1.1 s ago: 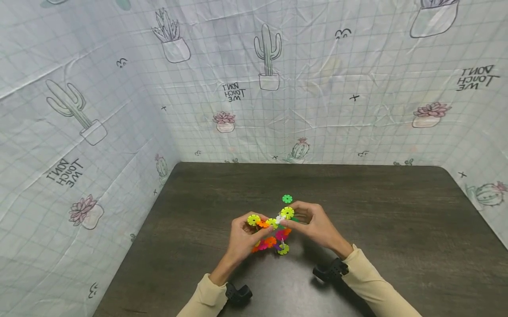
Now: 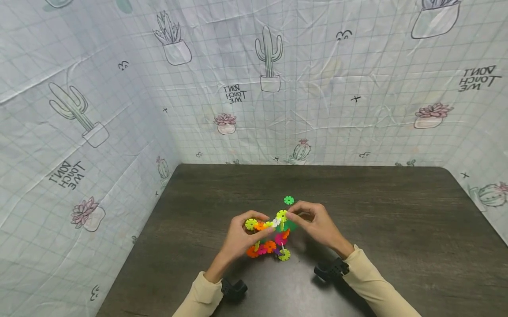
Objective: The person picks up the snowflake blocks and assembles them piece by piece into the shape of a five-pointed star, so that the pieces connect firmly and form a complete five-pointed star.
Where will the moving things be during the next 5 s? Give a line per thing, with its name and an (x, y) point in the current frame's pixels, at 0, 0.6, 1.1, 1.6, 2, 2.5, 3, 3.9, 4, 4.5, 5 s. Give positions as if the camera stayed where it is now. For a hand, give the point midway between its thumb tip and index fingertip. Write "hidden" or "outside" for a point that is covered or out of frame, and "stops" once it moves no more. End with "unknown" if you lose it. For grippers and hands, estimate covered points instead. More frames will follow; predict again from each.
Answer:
yellow and white snowflake block pair: (280, 217) (275, 224) (272, 226) (272, 228) (268, 225) (266, 224) (266, 224) (266, 223) stops
light green snowflake block: (289, 200) (289, 200) (288, 200) (293, 207) (297, 214) (295, 221) (287, 230) (283, 231) (283, 231) (283, 230) (283, 227)
left hand: (279, 224) (283, 231) (281, 232) (285, 233) (283, 229) (280, 231) (281, 230) (281, 227) stops
right hand: (296, 216) (293, 208) (297, 198) (302, 206) (308, 212) (304, 220) (298, 230) stops

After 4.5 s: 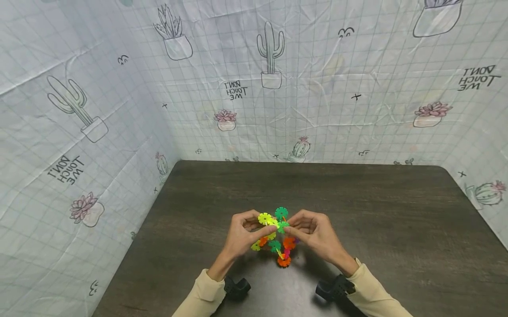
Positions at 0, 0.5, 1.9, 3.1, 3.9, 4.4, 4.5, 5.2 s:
multicolored snowflake block star assembly: (278, 240) (278, 237) (282, 237) (278, 231) (277, 232) (276, 233) (276, 235) (282, 230)
yellow and white snowflake block pair: (265, 219) (267, 216) (262, 221) (256, 217) (255, 215) (255, 217) (255, 218) (268, 208)
light green snowflake block: (283, 227) (283, 223) (280, 228) (274, 222) (274, 221) (274, 221) (274, 223) (283, 217)
left hand: (281, 224) (284, 221) (282, 225) (279, 222) (278, 220) (279, 222) (279, 223) (280, 214)
right hand: (294, 228) (295, 226) (292, 217) (295, 212) (294, 218) (294, 221) (293, 222) (302, 215)

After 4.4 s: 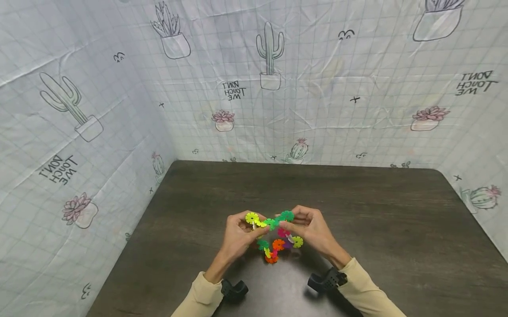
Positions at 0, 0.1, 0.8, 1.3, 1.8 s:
multicolored snowflake block star assembly: (274, 236) (273, 238) (280, 232) (294, 215) (294, 213)
yellow and white snowflake block pair: (252, 219) (252, 220) (266, 211) (291, 193) (293, 194)
light green snowflake block: (271, 224) (272, 225) (281, 219) (300, 203) (300, 204)
left hand: (276, 225) (277, 226) (278, 216) (280, 205) (281, 201)
right hand: (291, 224) (291, 225) (300, 217) (318, 203) (318, 203)

